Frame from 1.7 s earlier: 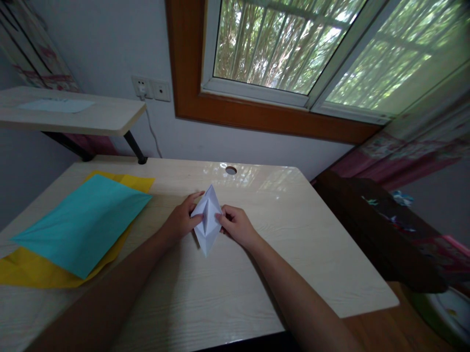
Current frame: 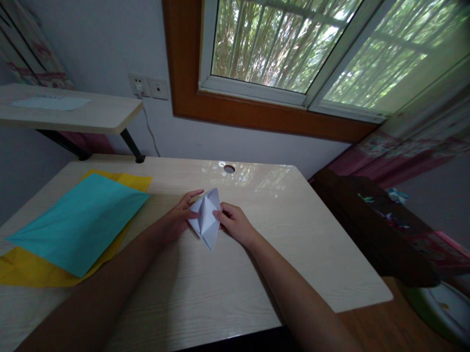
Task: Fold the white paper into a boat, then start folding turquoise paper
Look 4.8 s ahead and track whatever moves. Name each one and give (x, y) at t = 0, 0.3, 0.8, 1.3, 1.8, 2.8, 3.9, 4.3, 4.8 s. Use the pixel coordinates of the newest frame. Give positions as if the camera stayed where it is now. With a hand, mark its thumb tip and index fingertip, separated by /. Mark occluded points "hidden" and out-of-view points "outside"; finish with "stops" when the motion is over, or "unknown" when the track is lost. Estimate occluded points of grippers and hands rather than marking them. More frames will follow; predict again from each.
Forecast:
white folded paper boat: (207, 218) (208, 215) (205, 216) (203, 215) (202, 211) (202, 210) (204, 212) stops
left hand: (199, 216)/(204, 192) (202, 215)/(203, 192) (204, 214)/(208, 203) (199, 210)/(201, 203) (198, 210)/(199, 204) (198, 208)/(201, 199) (200, 209)/(203, 194) (202, 209)/(203, 206) (200, 208)/(201, 197)
right hand: (214, 212)/(219, 220) (215, 211)/(220, 218) (215, 211)/(219, 218) (216, 214)/(216, 199) (210, 223)/(200, 216) (214, 214)/(210, 203) (212, 215)/(209, 202) (215, 217)/(208, 208) (219, 215)/(212, 210)

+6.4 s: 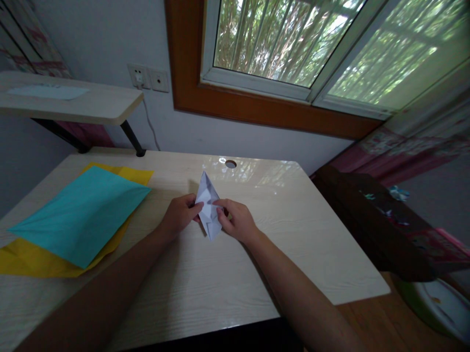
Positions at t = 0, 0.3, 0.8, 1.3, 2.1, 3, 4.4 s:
white folded paper boat: (209, 205) (209, 201) (208, 203) (208, 207) (213, 212) (213, 216) (220, 202)
left hand: (204, 204)/(203, 207) (205, 201)/(201, 207) (205, 201)/(204, 206) (208, 206)/(209, 211) (212, 213)/(210, 219) (211, 210)/(210, 215) (198, 193)/(190, 178)
right hand: (219, 212)/(212, 206) (222, 207)/(217, 200) (223, 205)/(219, 201) (211, 215)/(212, 211) (216, 209)/(221, 211) (216, 208)/(219, 222) (223, 201)/(225, 214)

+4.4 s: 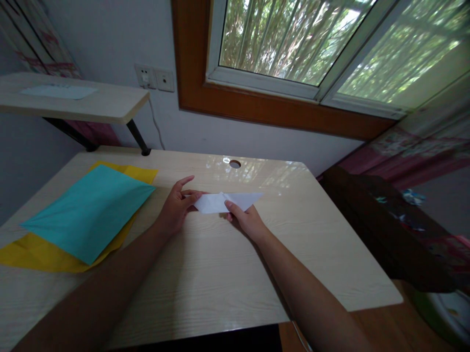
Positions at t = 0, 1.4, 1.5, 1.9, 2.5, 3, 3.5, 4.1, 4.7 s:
white folded paper boat: (224, 202) (216, 204) (216, 204) (216, 202) (216, 199) stops
left hand: (202, 193)/(194, 177) (206, 200)/(206, 202) (205, 199)/(204, 202) (203, 197)/(201, 201) (203, 195)/(200, 199) (199, 191)/(198, 197) (207, 202)/(205, 206) (210, 203)/(208, 210) (208, 198)/(207, 211)
right hand: (227, 202)/(229, 214) (222, 209)/(224, 220) (222, 210)/(223, 219) (222, 210)/(224, 218) (225, 207)/(227, 215) (232, 198)/(230, 209) (231, 195)/(231, 208) (218, 216)/(211, 192) (241, 191)/(230, 181)

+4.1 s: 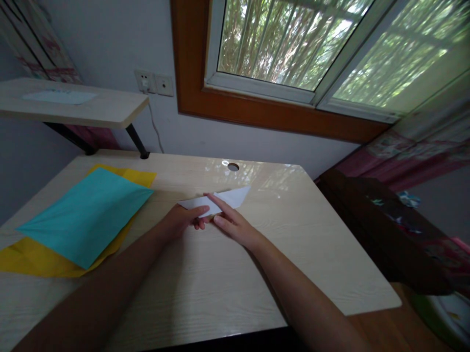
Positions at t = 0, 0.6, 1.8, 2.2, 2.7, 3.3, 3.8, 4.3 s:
left hand: (208, 206)/(206, 213) (206, 201)/(206, 214) (207, 202)/(206, 215) (195, 192)/(196, 200) (187, 189)/(189, 190) (184, 188)/(189, 189) (205, 202)/(204, 205) (207, 208)/(205, 211)
right hand: (216, 219)/(209, 195) (239, 194)/(228, 184) (228, 200)/(228, 209) (228, 202)/(228, 212) (227, 203)/(229, 213) (228, 204)/(231, 215) (226, 206)/(227, 215) (225, 207)/(225, 208)

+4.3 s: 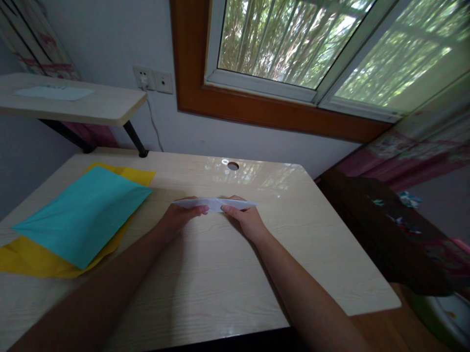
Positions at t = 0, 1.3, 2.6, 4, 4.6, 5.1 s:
white folded paper boat: (214, 204) (218, 201) (210, 202) (205, 195) stops
left hand: (206, 208)/(204, 211) (207, 208)/(203, 211) (211, 217)/(207, 190) (206, 208)/(195, 179) (208, 212)/(197, 180) (206, 213)/(195, 181)
right hand: (224, 207)/(225, 208) (230, 201)/(232, 205) (228, 199)/(227, 216) (214, 219)/(216, 196) (213, 219)/(214, 196) (210, 220)/(211, 197)

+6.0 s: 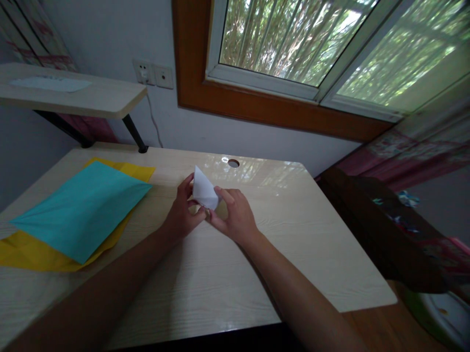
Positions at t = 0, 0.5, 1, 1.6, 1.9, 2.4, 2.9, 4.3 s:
white folded paper boat: (205, 191) (209, 196) (207, 199) (206, 196) (207, 196) (209, 195) (210, 198) (212, 202)
left hand: (205, 210)/(193, 176) (211, 213)/(208, 181) (207, 200)/(205, 199) (194, 186)/(195, 188) (186, 182)/(185, 182) (195, 186)/(194, 180) (195, 187)/(193, 183) (208, 214)/(211, 211)
right hand: (212, 211)/(216, 189) (217, 208)/(213, 200) (217, 205)/(221, 192) (222, 201)/(222, 202) (223, 203)/(223, 202) (225, 202)/(224, 198) (222, 205)/(225, 193) (229, 200)/(228, 195)

